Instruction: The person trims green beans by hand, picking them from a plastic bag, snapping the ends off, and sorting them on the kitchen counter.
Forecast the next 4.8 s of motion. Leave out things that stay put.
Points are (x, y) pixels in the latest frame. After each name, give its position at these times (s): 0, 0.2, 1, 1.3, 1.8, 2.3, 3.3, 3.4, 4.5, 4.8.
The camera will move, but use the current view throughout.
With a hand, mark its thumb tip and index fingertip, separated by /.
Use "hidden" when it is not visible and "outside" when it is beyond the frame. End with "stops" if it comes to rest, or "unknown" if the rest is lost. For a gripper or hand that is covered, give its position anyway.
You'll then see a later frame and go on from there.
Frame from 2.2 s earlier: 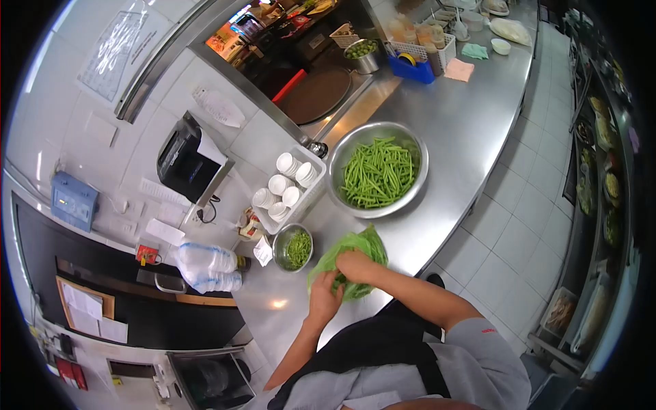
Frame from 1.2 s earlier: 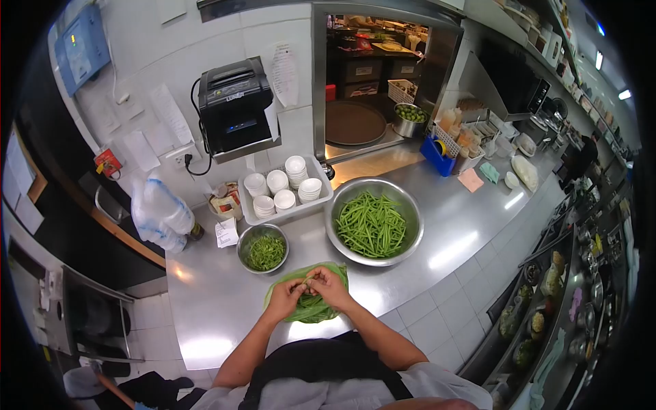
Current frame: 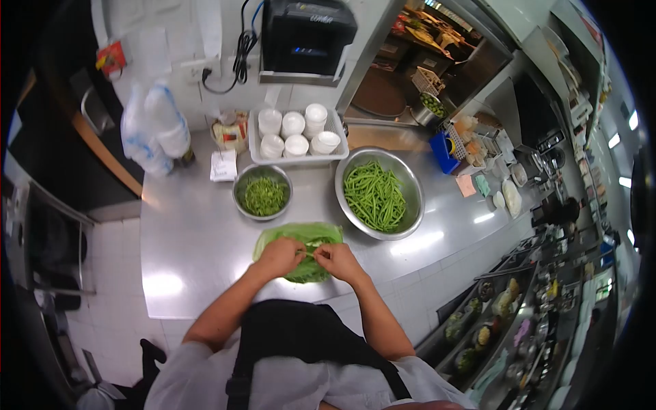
small bunch of green beans: (309, 253) (307, 253) (296, 234) (295, 234) (298, 240) (291, 238) (289, 242) (290, 240) (301, 251) (302, 252)
left hand: (303, 257)/(302, 252) (305, 258)/(302, 255) (297, 233)/(293, 234) (297, 232)/(292, 236) (298, 235)/(293, 240) (290, 233)/(287, 237) (291, 241)/(287, 241) (291, 241)/(288, 242) (301, 255)/(298, 251) (299, 255)/(298, 251)
right hand: (318, 258)/(319, 257) (317, 255)/(318, 256) (302, 249)/(299, 249) (301, 252)/(300, 251) (312, 246)/(310, 247) (310, 252)/(304, 251) (303, 255)/(301, 258) (305, 252)/(302, 256) (311, 251)/(312, 252) (312, 254)/(314, 252)

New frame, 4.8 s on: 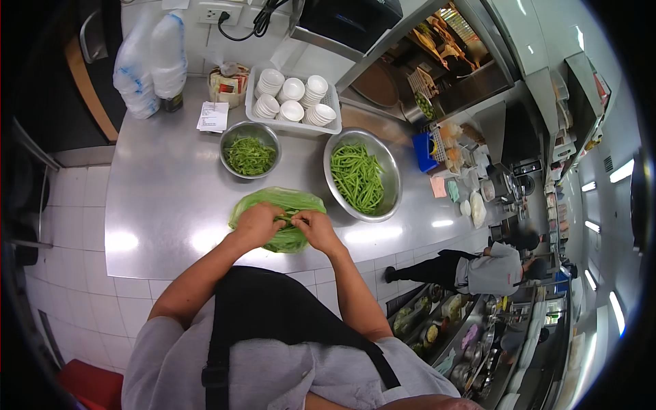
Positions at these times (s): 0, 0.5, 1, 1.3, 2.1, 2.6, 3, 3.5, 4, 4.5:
small bunch of green beans: (284, 218) (283, 217) (272, 203) (267, 195) (288, 216) (283, 213) (284, 205) (275, 202) (270, 197) (278, 216)
left hand: (281, 221)/(279, 217) (280, 219)/(278, 216) (281, 201)/(280, 201) (275, 191)/(273, 193) (286, 213)/(285, 211) (279, 212)/(276, 212) (285, 204)/(283, 206) (281, 195)/(282, 197) (279, 195)/(280, 197) (284, 225)/(279, 216)
right hand: (294, 222)/(295, 221) (298, 223)/(295, 224) (288, 214)/(283, 212) (286, 212)/(282, 211) (289, 221)/(291, 221) (293, 218)/(293, 219) (294, 206)/(291, 212) (288, 218)/(284, 218) (293, 222)/(289, 220) (295, 225)/(294, 222)

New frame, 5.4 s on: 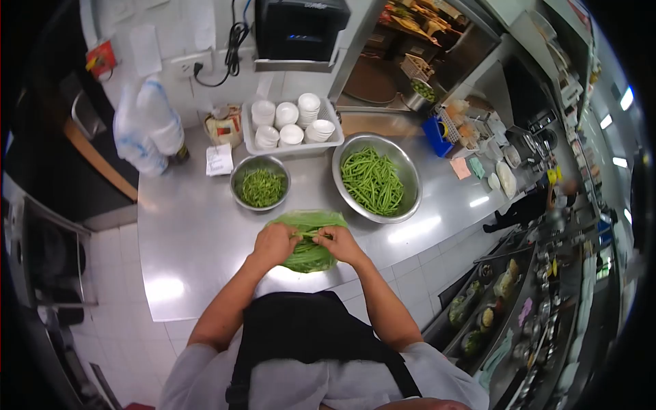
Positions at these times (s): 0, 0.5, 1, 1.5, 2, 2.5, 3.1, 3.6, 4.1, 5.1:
small bunch of green beans: (305, 235) (300, 242) (295, 232) (293, 227) (304, 239) (305, 240) (310, 233) (306, 223) (302, 216) (298, 216)
left hand: (298, 239)/(295, 235) (296, 246)/(295, 240) (302, 233)/(297, 234) (298, 224)/(296, 230) (306, 243)/(300, 238) (300, 243)/(297, 241) (313, 239)/(308, 235) (318, 222)/(311, 226) (310, 207)/(308, 212) (304, 204)/(306, 210)
right hand: (317, 241)/(318, 242) (319, 245)/(317, 248) (309, 239)/(305, 241) (307, 240)/(305, 242) (321, 236)/(322, 235) (316, 242)/(315, 239) (321, 237)/(321, 236) (324, 230)/(318, 227) (315, 230)/(309, 231) (319, 237)/(316, 236)

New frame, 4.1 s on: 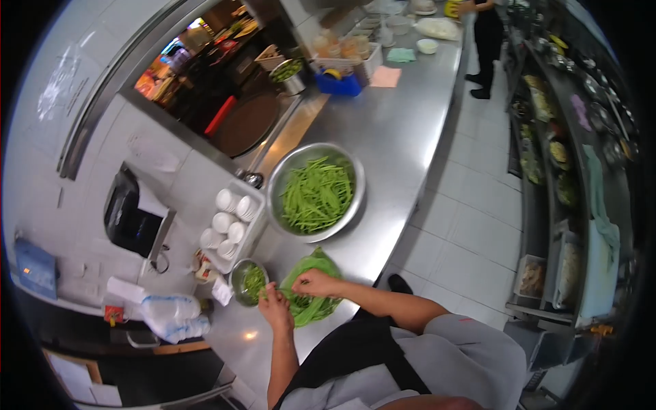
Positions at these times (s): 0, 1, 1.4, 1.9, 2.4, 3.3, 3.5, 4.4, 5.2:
small bunch of green beans: (270, 294) (270, 294) (288, 305) hidden hidden hidden hidden hidden hidden
small bunch of green beans: hidden hidden hidden hidden hidden (296, 294) (293, 294) (279, 291) (275, 294)
left hand: (267, 285)/(273, 285) (265, 284)/(273, 284) (269, 291)/(277, 297) (276, 272)/(281, 273) (281, 316)/(279, 309) (295, 299)/(295, 299) (293, 301)/(294, 300) (278, 291)/(285, 289) (262, 291)/(266, 290)
right hand: (293, 289)/(293, 291) (291, 297)/(292, 297) (317, 280)/(311, 282) (296, 287)/(298, 293) (231, 288)/(233, 282) (300, 291)/(300, 288) (309, 284)/(312, 281) (301, 286)/(301, 287) (291, 294)/(294, 294)

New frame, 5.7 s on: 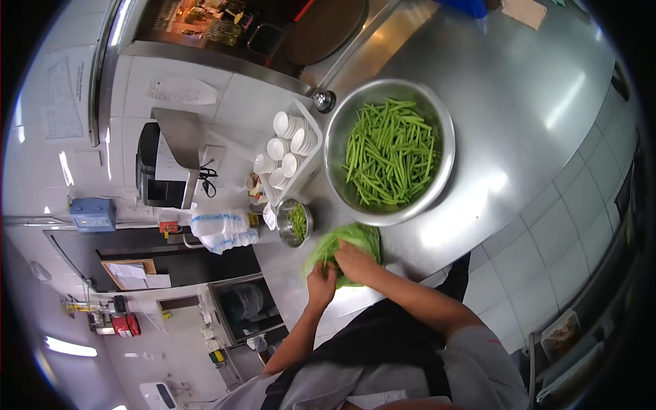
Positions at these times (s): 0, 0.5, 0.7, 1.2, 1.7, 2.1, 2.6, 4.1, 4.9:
small bunch of green beans: (325, 266) (325, 258) (322, 258) (319, 265) (307, 273) (298, 263) (281, 261) (277, 272) (286, 279)
left hand: (333, 268)/(331, 268) (335, 261)/(327, 254) (327, 261)/(322, 255) (321, 271)/(318, 264) (303, 271)/(307, 269) (281, 269)/(291, 266) (273, 260)/(283, 257) (285, 278)/(288, 277) (289, 278)/(290, 274)
right hand: (340, 262)/(340, 260) (336, 258)/(335, 255) (335, 255)/(336, 255) (328, 262)/(333, 259) (333, 260)/(335, 256) (323, 264)/(325, 263) (323, 266)/(326, 263) (310, 271)/(315, 263) (323, 264)/(321, 265)

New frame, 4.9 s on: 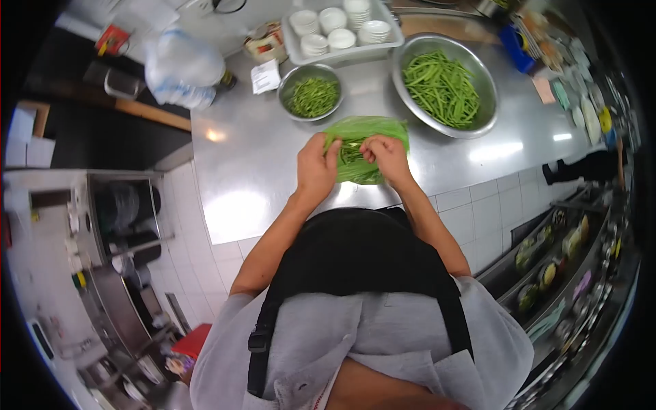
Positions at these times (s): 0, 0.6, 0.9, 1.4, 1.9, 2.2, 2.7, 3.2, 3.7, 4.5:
left hand: (340, 142)/(338, 138) (366, 133)/(366, 118) (346, 196)/(343, 187) (352, 235)/(344, 228) (343, 307)/(344, 308) (372, 335)/(372, 335) (334, 336)/(339, 334) (332, 339)/(335, 336) (326, 324)/(328, 327) (274, 320)/(275, 317)
right hand: (370, 144)/(360, 145) (355, 170)/(348, 148) (350, 169)/(342, 147) (348, 160)/(344, 152) (346, 152)/(344, 143) (349, 143)/(350, 135) (268, 194)/(265, 181) (194, 237)/(192, 233) (196, 231)/(199, 223) (195, 234)/(198, 228)

